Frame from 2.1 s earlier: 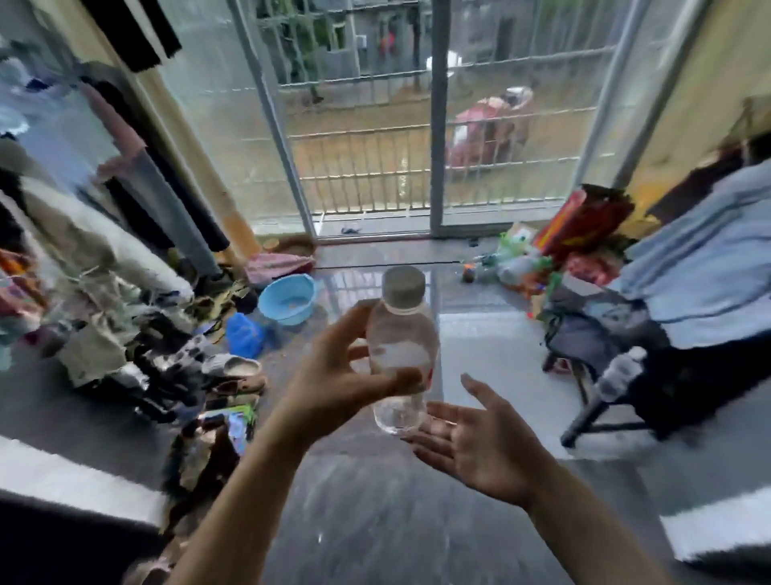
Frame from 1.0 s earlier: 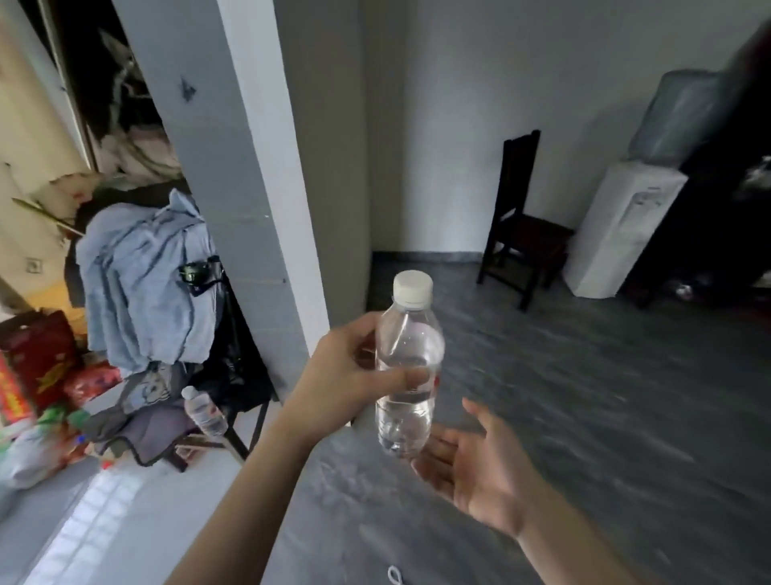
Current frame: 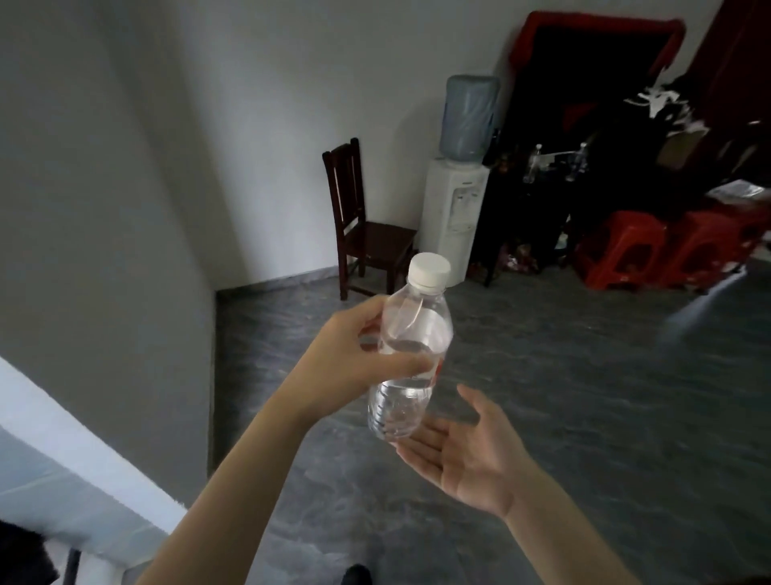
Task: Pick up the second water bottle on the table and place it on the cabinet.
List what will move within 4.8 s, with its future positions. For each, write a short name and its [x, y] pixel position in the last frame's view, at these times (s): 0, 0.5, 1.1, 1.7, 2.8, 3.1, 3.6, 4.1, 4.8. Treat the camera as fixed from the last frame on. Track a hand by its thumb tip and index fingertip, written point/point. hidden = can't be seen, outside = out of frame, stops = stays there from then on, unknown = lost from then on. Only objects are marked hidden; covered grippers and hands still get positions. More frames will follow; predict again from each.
clear water bottle with white cap and red-white label: [410, 350] [398, 243] [448, 184] [487, 163] [498, 139] [522, 134] [531, 135] [524, 133] [516, 150]
left hand: [429, 363]/[425, 317] [399, 225]/[401, 200] [456, 154]/[459, 147] [498, 137]/[497, 131] [504, 116]/[505, 116] [531, 111]/[530, 110] [541, 114]/[540, 112] [530, 113]/[529, 108] [526, 132]/[523, 125]
right hand: [452, 386]/[402, 421] [426, 270]/[393, 297] [475, 210]/[443, 231] [507, 178]/[480, 194] [510, 146]/[492, 159] [534, 143]/[516, 154] [543, 142]/[527, 153] [536, 138]/[523, 148] [526, 154]/[518, 159]

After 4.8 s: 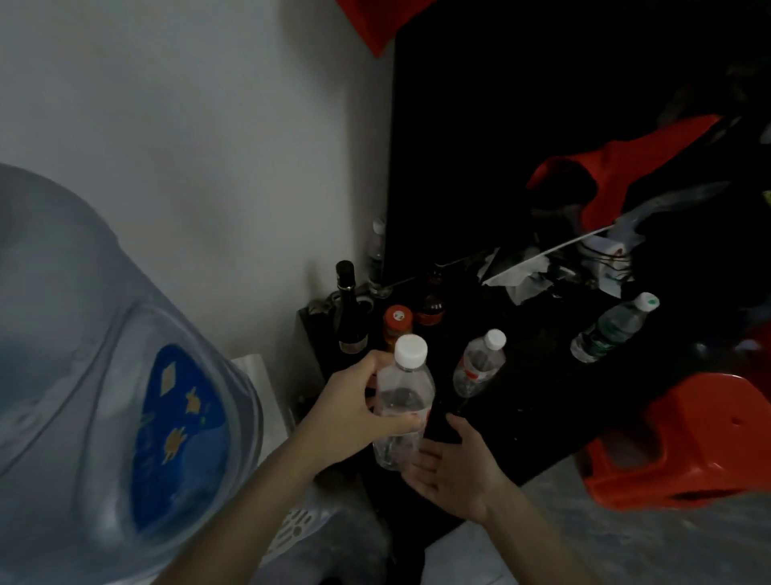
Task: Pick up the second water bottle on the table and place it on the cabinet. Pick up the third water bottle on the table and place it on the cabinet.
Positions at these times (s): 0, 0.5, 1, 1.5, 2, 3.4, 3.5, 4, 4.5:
clear water bottle with white cap and red-white label: [402, 404] [423, 388] [425, 395] [421, 384] [421, 384] [421, 384] hidden hidden hidden
left hand: [423, 417]/[412, 358] [442, 397]/[425, 361] [440, 400]/[427, 366] [426, 414]/[405, 345] [399, 442]/[397, 362] unknown
right hand: [443, 416]/[407, 448] [444, 394]/[418, 409] [449, 399]/[434, 397] [440, 399]/[431, 399] [438, 431]/[435, 423] unknown

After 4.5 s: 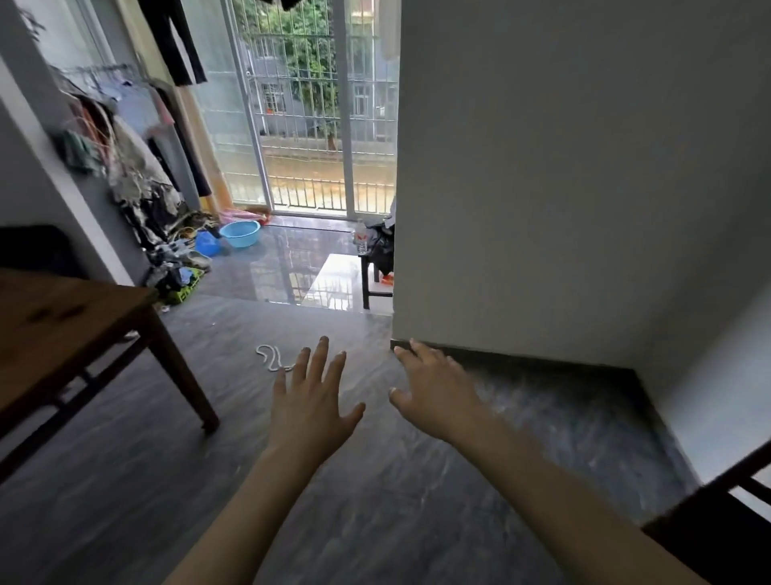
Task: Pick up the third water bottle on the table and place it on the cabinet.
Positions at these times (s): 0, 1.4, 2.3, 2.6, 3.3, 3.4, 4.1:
left hand: [365, 397]/[341, 344] [301, 260]/[282, 241] [258, 211]/[239, 199] [240, 206]/[219, 196] [168, 197]/[143, 193] [160, 200]/[134, 196] [108, 196]/[80, 195]
right hand: [388, 387]/[397, 343] [323, 254]/[320, 231] [273, 202]/[266, 191] [252, 198]/[243, 190] [176, 195]/[166, 191] [167, 196]/[156, 193] [113, 189]/[100, 189]

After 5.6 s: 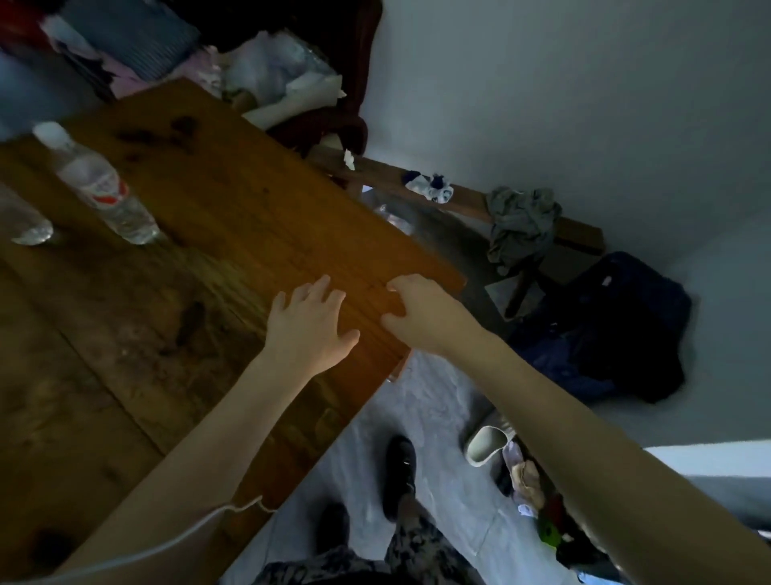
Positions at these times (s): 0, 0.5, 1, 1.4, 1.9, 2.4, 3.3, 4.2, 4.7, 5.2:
clear water bottle with white cap and red-white label: [104, 188] [104, 188] [104, 188] [104, 188] [101, 189] [122, 172] [307, 128] [709, 323] outside hidden
left hand: [364, 329]/[344, 284] [301, 272]/[265, 253] [187, 288]/[146, 281] [151, 254]/[112, 245] [137, 192]/[73, 182] [149, 173]/[109, 156] [330, 132]/[300, 84] [727, 355]/[747, 293] outside unknown
right hand: [383, 312]/[387, 281] [324, 258]/[313, 232] [198, 265]/[187, 247] [168, 241]/[163, 220] [168, 239]/[163, 220] [184, 212]/[184, 223] [329, 191]/[309, 215] [644, 375]/[579, 369] outside outside

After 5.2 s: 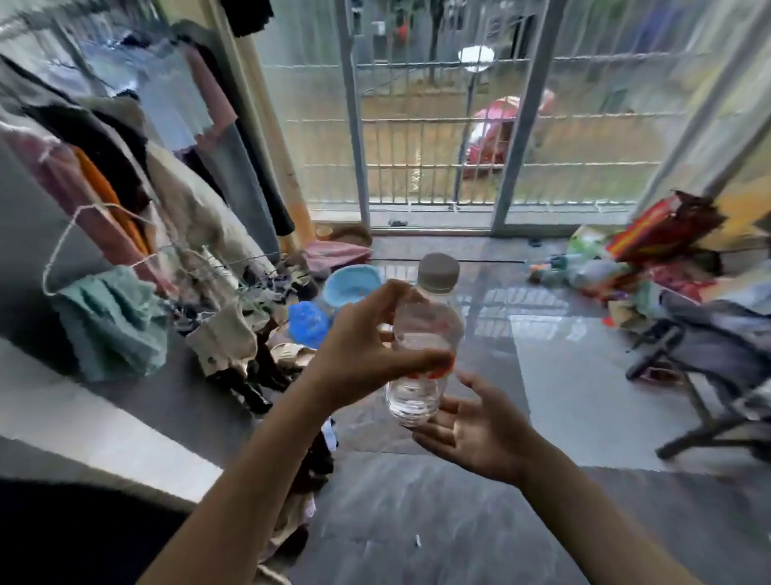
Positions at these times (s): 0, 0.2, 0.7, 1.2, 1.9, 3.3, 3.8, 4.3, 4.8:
clear water bottle with white cap and red-white label: [424, 343] [495, 353] outside hidden hidden hidden hidden hidden hidden
left hand: [439, 359]/[418, 307] [518, 376]/[507, 314] outside unknown
right hand: [446, 377]/[413, 401] [509, 399]/[462, 410] outside unknown

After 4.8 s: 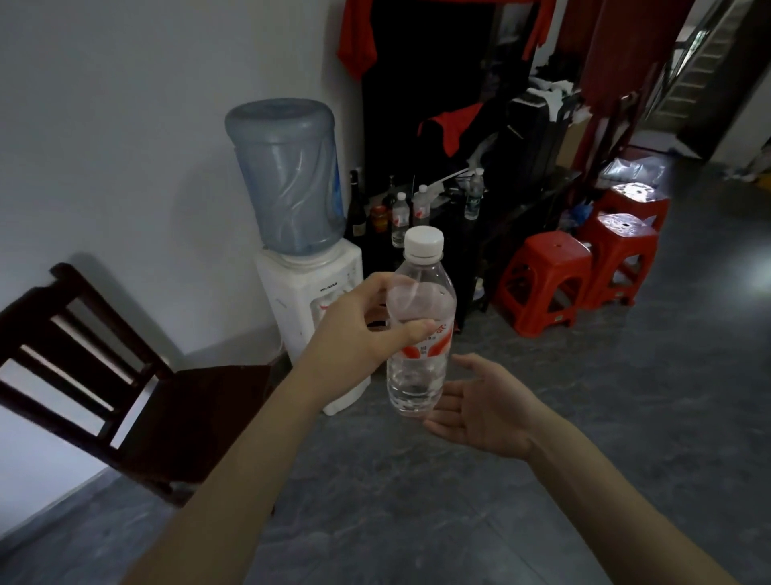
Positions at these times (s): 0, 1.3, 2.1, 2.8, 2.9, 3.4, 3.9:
clear water bottle with white cap and red-white label: [420, 323] [412, 155] [473, 132] [461, 147] [459, 153] [449, 182] [447, 183]
left hand: [430, 326]/[420, 288] [422, 165]/[423, 156] [473, 146]/[468, 138] [467, 159]/[457, 153] [464, 165]/[454, 160] [454, 193]/[444, 189] [451, 197]/[436, 189]
right hand: [444, 361]/[412, 395] [430, 212]/[410, 231] [479, 185]/[463, 198] [468, 189]/[462, 198] [465, 194]/[460, 201] [453, 212]/[445, 218] [453, 209]/[448, 218]

